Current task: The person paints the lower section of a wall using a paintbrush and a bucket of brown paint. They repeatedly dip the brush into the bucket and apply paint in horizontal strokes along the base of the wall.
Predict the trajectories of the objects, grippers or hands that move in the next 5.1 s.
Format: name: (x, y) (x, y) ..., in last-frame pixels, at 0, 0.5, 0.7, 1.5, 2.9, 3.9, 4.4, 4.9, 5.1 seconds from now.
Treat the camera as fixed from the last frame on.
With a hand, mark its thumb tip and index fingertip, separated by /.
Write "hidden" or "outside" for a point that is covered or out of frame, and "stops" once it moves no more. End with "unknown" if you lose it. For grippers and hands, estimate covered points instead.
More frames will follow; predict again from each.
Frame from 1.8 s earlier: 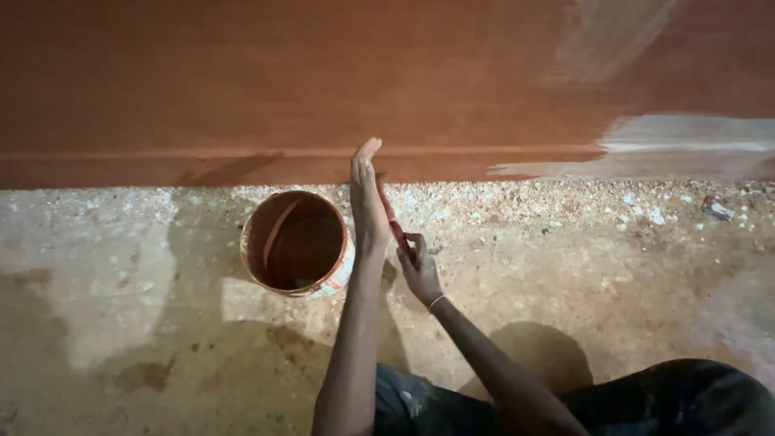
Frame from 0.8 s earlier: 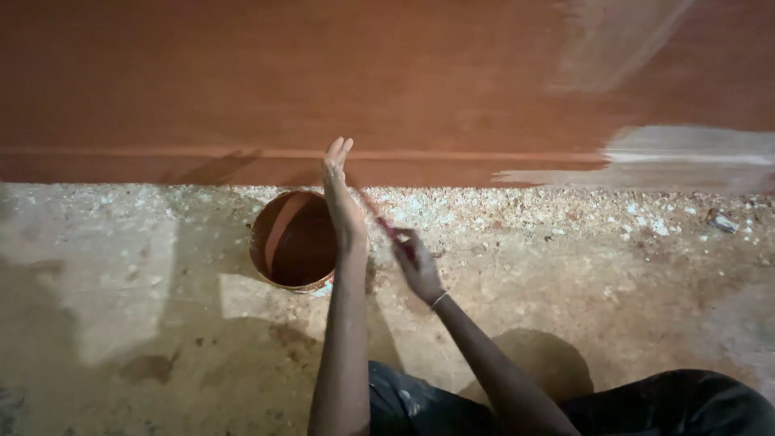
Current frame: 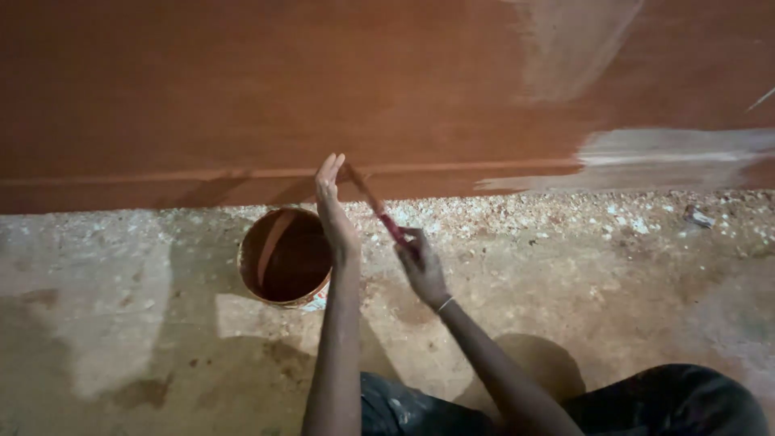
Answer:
paintbrush with red handle: (377, 208) (453, 197) (368, 199) (516, 201) (616, 180) (396, 178) (470, 197) (520, 203) (600, 205)
left hand: (325, 184)/(329, 155) (322, 179)/(330, 151) (313, 184)/(320, 153) (366, 183)/(370, 164) (393, 186)/(397, 167) (300, 190)/(312, 160) (302, 194)/(313, 165) (335, 190)/(347, 167) (380, 191)/(385, 172)
right hand: (400, 248)/(404, 233) (451, 231)/(457, 223) (382, 240)/(388, 227) (508, 237)/(514, 231) (586, 227)/(597, 222) (412, 230)/(415, 218) (468, 237)/(473, 230) (532, 240)/(531, 232) (584, 239)/(591, 235)

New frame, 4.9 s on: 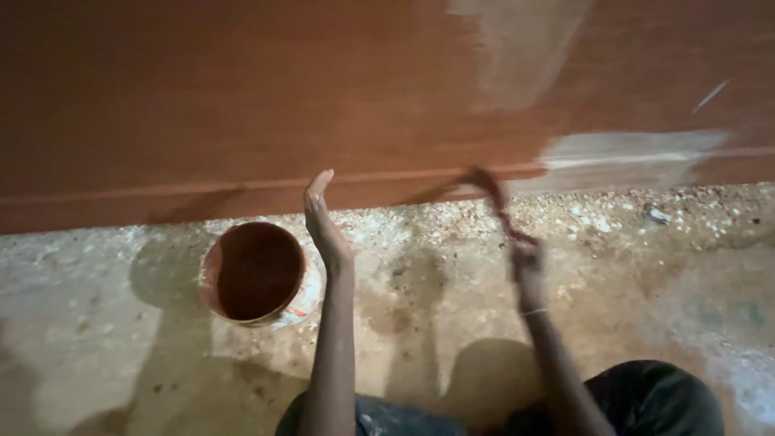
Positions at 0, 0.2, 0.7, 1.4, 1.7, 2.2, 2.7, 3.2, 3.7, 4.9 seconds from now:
paintbrush with red handle: (500, 208) (577, 210) (510, 189) (507, 189) (582, 193) (406, 211) (305, 242) (281, 254) (307, 244) (460, 233)
left hand: (311, 199)/(324, 175) (358, 200)/(363, 179) (384, 203)/(384, 183) (389, 203)/(390, 184) (384, 202)/(384, 184) (270, 222)/(275, 206) (181, 273)/(188, 261) (184, 286)/(210, 260) (182, 283)/(202, 268) (235, 233)/(239, 213)
right hand: (512, 245)/(511, 237) (562, 243)/(569, 239) (530, 232)/(529, 220) (527, 235)/(530, 225) (562, 233)/(568, 230) (435, 257)/(433, 245) (355, 257)/(363, 238) (291, 254)/(303, 241) (332, 240)/(347, 220) (485, 274)/(480, 264)

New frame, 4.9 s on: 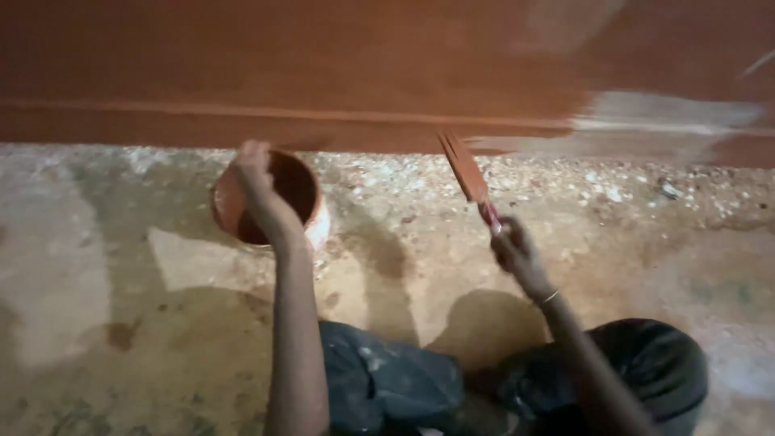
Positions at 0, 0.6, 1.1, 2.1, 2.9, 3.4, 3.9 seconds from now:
paintbrush with red handle: (476, 190) (475, 207) (543, 185) (540, 188) (601, 195) (558, 184) (472, 197)
left hand: (257, 164)/(261, 147) (418, 184)/(418, 171) (457, 180)/(457, 169) (476, 182)/(480, 172) (481, 182)/(484, 170) (476, 181)/(481, 169) (473, 179)/(477, 169)
right hand: (498, 231)/(493, 222) (490, 231)/(487, 236) (540, 220)/(544, 220) (543, 218)/(545, 214) (581, 217)/(585, 217) (557, 214)/(557, 210) (493, 225)/(494, 216)

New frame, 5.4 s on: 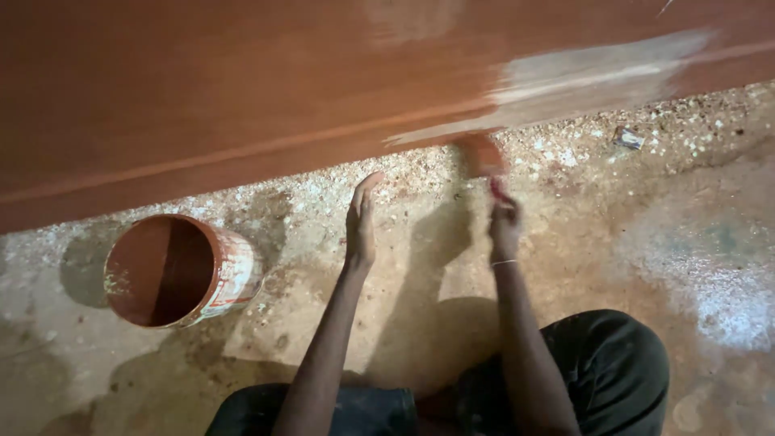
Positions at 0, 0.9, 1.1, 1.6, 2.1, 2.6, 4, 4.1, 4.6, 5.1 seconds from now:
paintbrush with red handle: (489, 170) (532, 166) (462, 175) (554, 174) (486, 171) (437, 183) (352, 204) (346, 209) (380, 189) (503, 167)
left hand: (367, 193)/(379, 174) (370, 193)/(382, 174) (372, 193)/(384, 175) (375, 194)/(385, 173) (374, 194)/(383, 175) (374, 194)/(384, 175) (270, 191)/(286, 173) (267, 190)/(285, 171) (267, 186)/(286, 166) (304, 191)/(317, 171)
right hand: (494, 203)/(495, 198) (521, 198)/(527, 192) (484, 205)/(484, 195) (536, 197)/(543, 191) (504, 201)/(504, 193) (467, 209)/(465, 200) (381, 235)/(384, 221) (381, 237)/(381, 221) (396, 222)/(400, 210) (505, 200)/(507, 191)

